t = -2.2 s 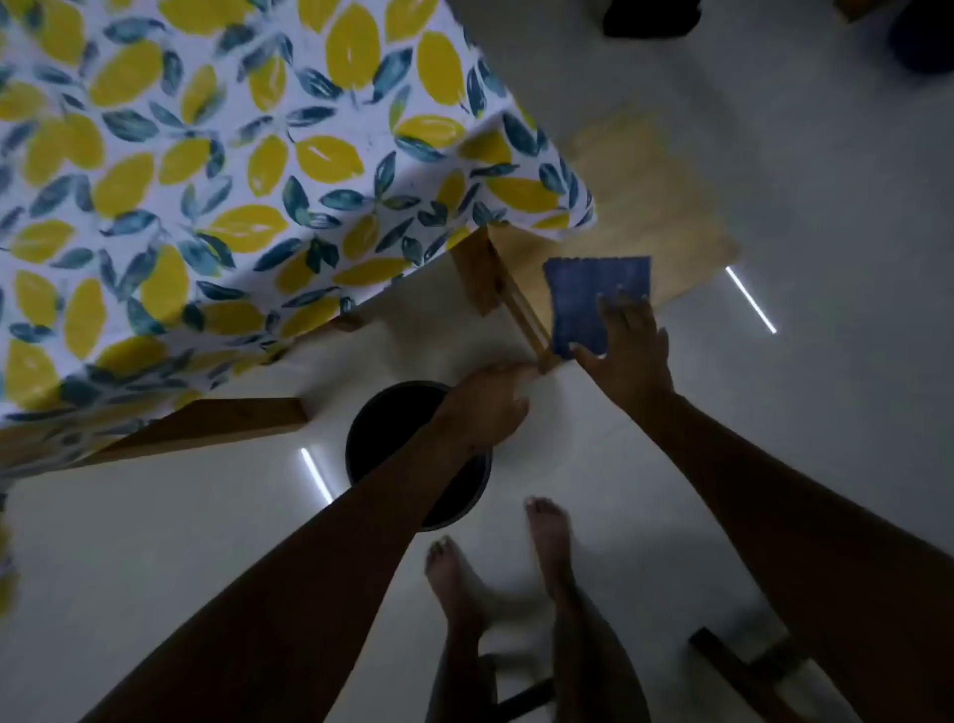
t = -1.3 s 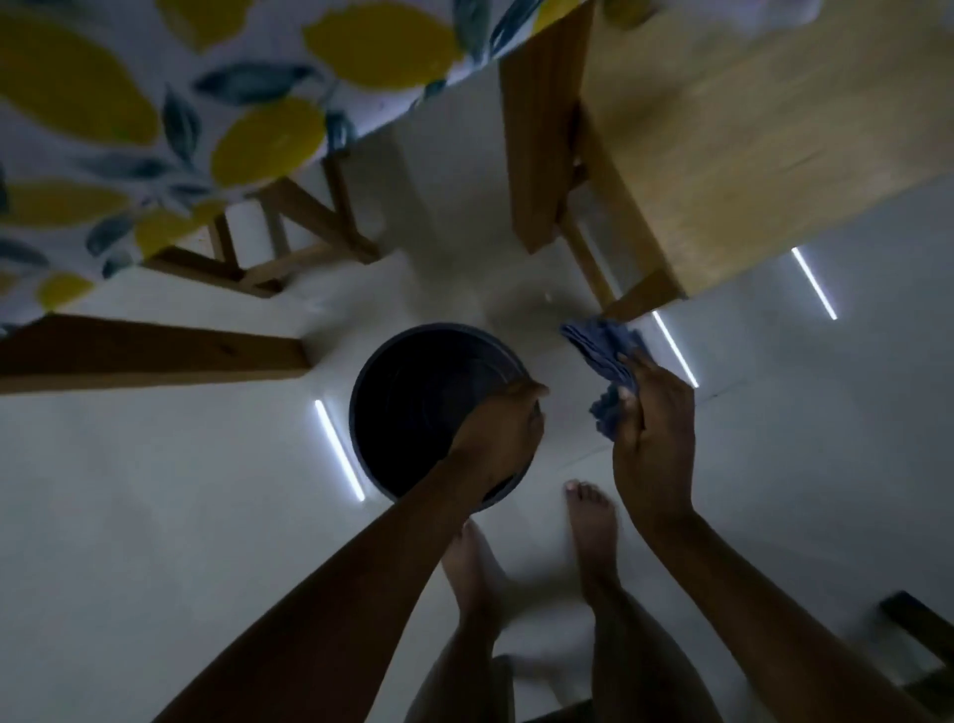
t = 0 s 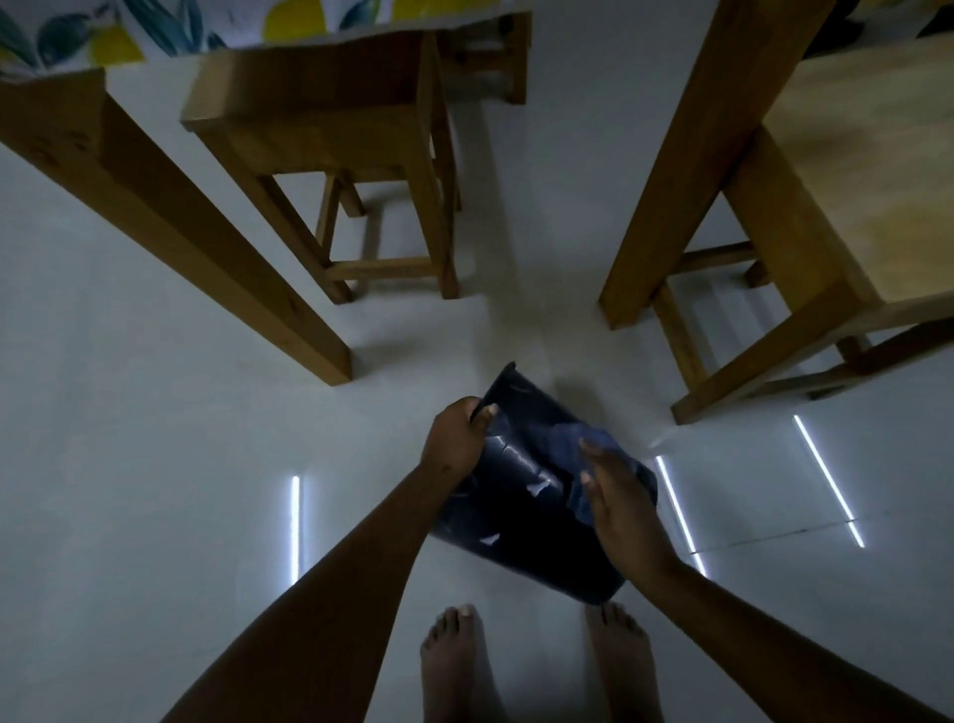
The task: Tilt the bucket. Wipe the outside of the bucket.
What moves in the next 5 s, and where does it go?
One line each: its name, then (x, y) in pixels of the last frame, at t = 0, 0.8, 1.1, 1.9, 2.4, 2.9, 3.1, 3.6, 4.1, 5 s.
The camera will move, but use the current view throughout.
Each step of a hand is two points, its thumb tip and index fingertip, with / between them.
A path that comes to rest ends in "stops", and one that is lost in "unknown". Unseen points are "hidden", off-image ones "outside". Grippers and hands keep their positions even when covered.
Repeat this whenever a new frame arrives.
blue cloth: (586, 465) (552, 455) (568, 488) (591, 477) (572, 460) (554, 455) (565, 465) (559, 482) (555, 449) (573, 435)
dark plastic bucket: (534, 489) (529, 487) (529, 479) (547, 455) (546, 460) (529, 480) (527, 478) (531, 480) (531, 479) (545, 455)
left hand: (490, 404)/(491, 418) (506, 411)/(502, 417) (513, 405)/(509, 414) (516, 401)/(519, 406) (517, 403)/(515, 406) (508, 399)/(502, 416) (505, 399)/(502, 414) (508, 398)/(505, 415) (510, 402)/(516, 397) (518, 394)/(524, 409)
right hand: (587, 469)/(589, 450) (539, 456)/(554, 422) (536, 504)/(540, 456) (571, 484)/(571, 443) (555, 460)/(556, 418) (547, 457)/(553, 415) (564, 460)/(572, 425) (537, 491)/(536, 444) (555, 438)/(555, 402) (578, 431)/(578, 395)

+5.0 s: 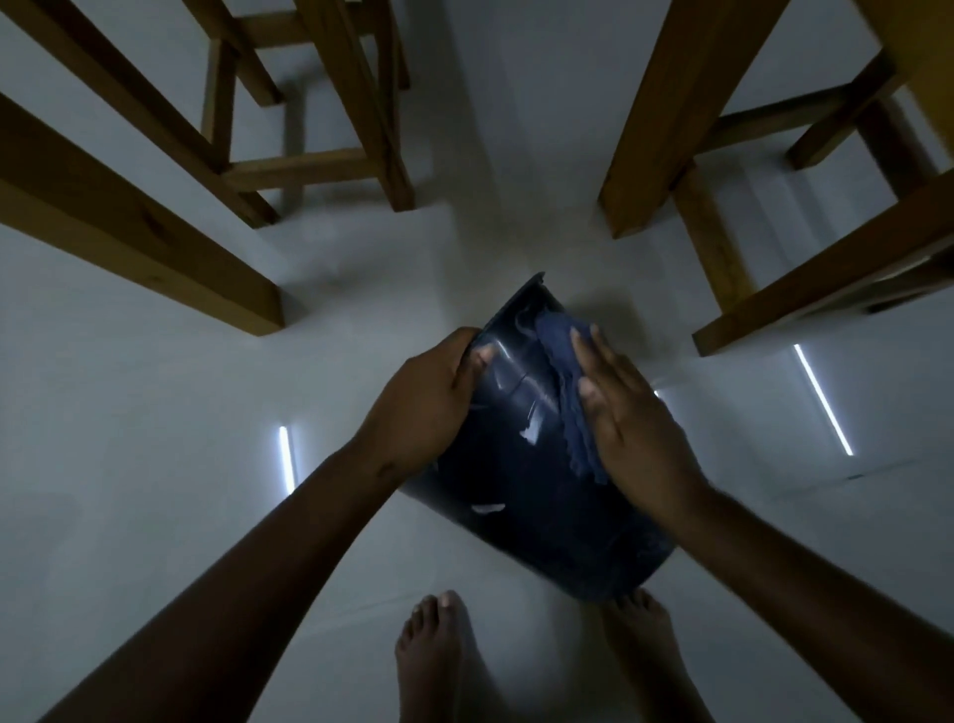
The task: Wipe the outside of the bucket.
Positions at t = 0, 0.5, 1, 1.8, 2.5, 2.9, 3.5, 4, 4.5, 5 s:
blue cloth: (574, 391) (589, 441) (563, 413) (575, 393) (582, 437) (573, 429) (597, 393) (600, 430) (590, 412) (589, 378)
dark plastic bucket: (534, 447) (549, 447) (550, 457) (553, 452) (553, 460) (548, 458) (549, 445) (562, 440) (562, 433) (554, 445)
left hand: (488, 338)/(499, 359) (492, 341)/(490, 364) (477, 348)/(490, 349) (488, 359)/(495, 358) (495, 351)/(490, 369) (496, 352)/(486, 375) (493, 349)/(508, 347) (499, 335)/(514, 332) (498, 350)/(502, 348) (494, 352)/(503, 365)
right hand: (582, 386)/(579, 331) (559, 456)/(554, 393) (556, 415)/(547, 355) (575, 385)/(577, 326) (559, 449)/(559, 384) (542, 440)/(555, 370) (604, 381)/(607, 330) (561, 437)/(579, 371) (562, 414)/(565, 352) (596, 367)/(594, 314)

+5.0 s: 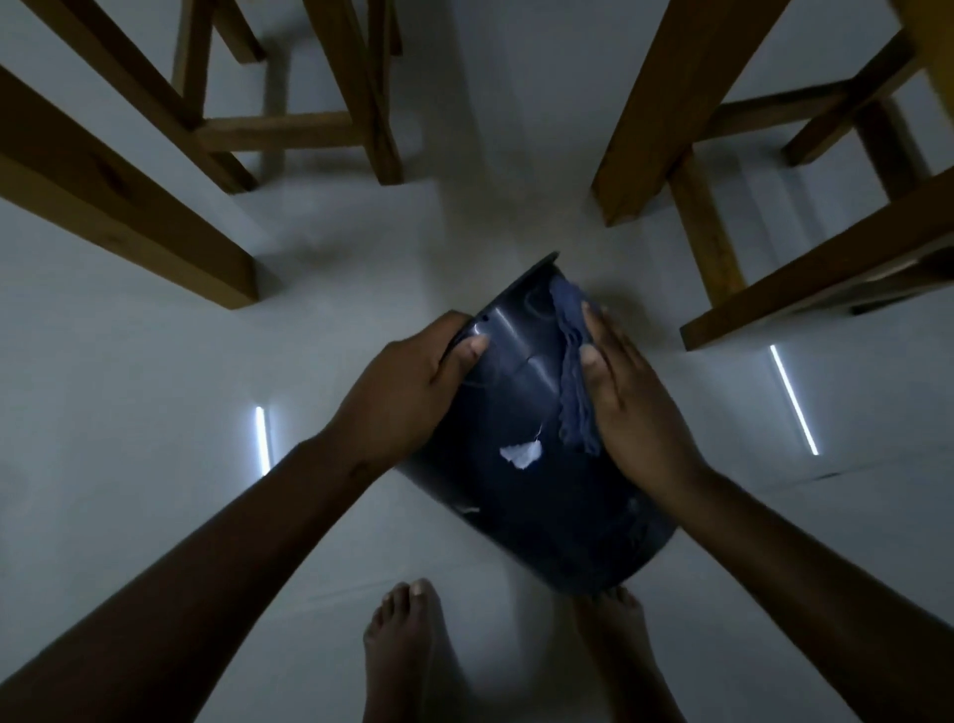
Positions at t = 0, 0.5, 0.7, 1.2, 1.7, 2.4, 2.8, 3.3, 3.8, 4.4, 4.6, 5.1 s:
blue cloth: (575, 365) (589, 387) (577, 418) (585, 371) (582, 407) (579, 380) (589, 406) (592, 426) (587, 449) (570, 403) (591, 444) (553, 438)
dark plastic bucket: (537, 432) (540, 426) (546, 426) (555, 414) (553, 424) (544, 424) (545, 427) (544, 429) (542, 445) (537, 445) stops
left hand: (478, 332)/(487, 347) (490, 325)/(476, 324) (488, 341)/(481, 334) (482, 329)/(494, 319) (481, 329)/(493, 321) (483, 316)/(479, 344) (487, 312)/(478, 347) (485, 310)/(481, 345) (496, 322)/(488, 341) (502, 315)/(493, 340) (495, 324)/(484, 345) (490, 329)/(486, 358)
right hand: (583, 353)/(583, 298) (596, 374)/(605, 323) (550, 421)/(548, 358) (589, 356)/(593, 298) (554, 418)/(557, 351) (586, 368)/(592, 306) (590, 393)/(596, 335) (571, 422)/(574, 359) (557, 463)/(560, 394) (570, 396)/(580, 334) (563, 445)/(568, 380) (528, 476)/(520, 406)

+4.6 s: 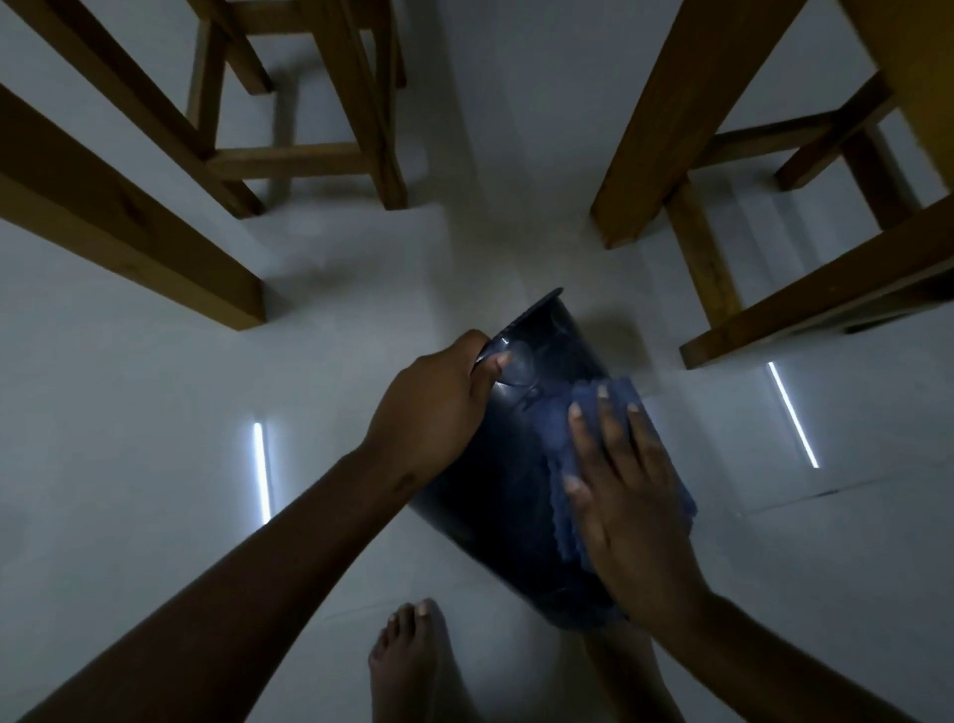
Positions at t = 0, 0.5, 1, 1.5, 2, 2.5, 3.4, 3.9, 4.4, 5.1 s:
blue cloth: (599, 462) (562, 457) (568, 444) (584, 413) (581, 411) (601, 381) (554, 470) (546, 454) (547, 450) (611, 415)
dark plastic bucket: (546, 465) (541, 468) (542, 467) (550, 452) (558, 449) (579, 419) (522, 499) (530, 476) (526, 478) (552, 503)
left hand: (504, 344)/(493, 365) (499, 349)/(495, 377) (499, 349)/(499, 370) (497, 368)/(503, 367) (498, 351)/(510, 362) (481, 379)/(481, 401) (515, 351)/(494, 379) (503, 350)/(502, 376) (485, 358)/(491, 387) (510, 363)/(508, 376)
right hand: (571, 463)/(575, 398) (538, 494)/(529, 425) (538, 472)/(536, 398) (574, 404)/(574, 347) (575, 402)/(573, 345) (592, 368)/(592, 314) (530, 498)/(519, 431) (530, 495)/(507, 433) (533, 473)/(519, 410) (621, 434)/(608, 376)

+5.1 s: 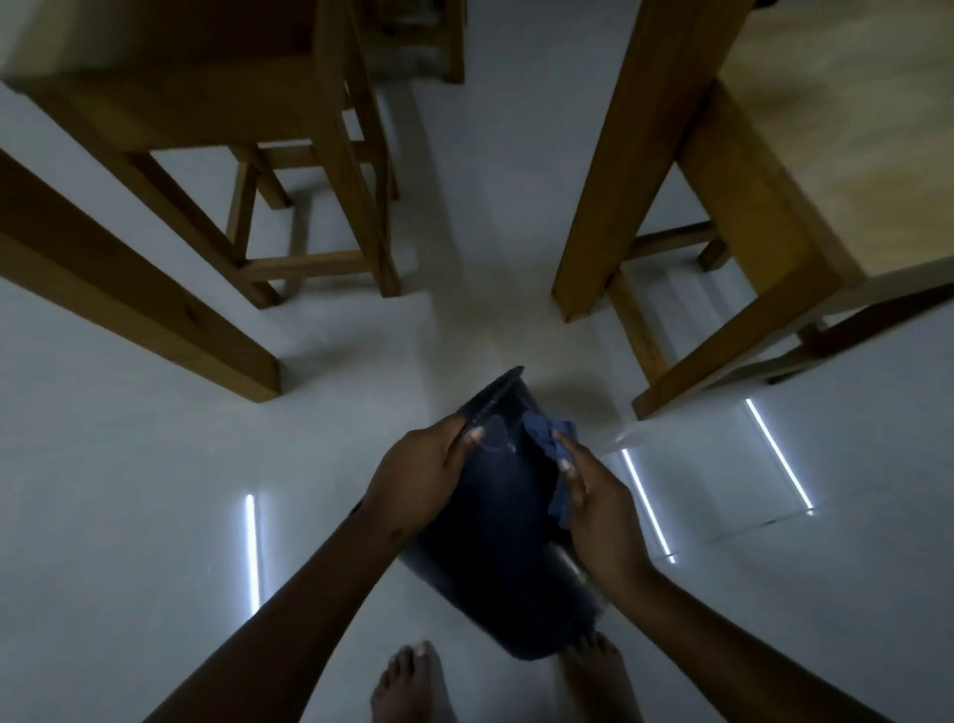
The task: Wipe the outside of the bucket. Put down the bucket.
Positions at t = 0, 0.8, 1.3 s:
blue cloth: (555, 459) (612, 446) (813, 346)
dark plastic bucket: (504, 519) (471, 418) (507, 433)
left hand: (476, 424)/(477, 433) (517, 536)/(510, 500) (696, 380)/(686, 348)
right hand: (563, 473)/(550, 430) (621, 454)/(627, 408) (835, 349)/(844, 283)

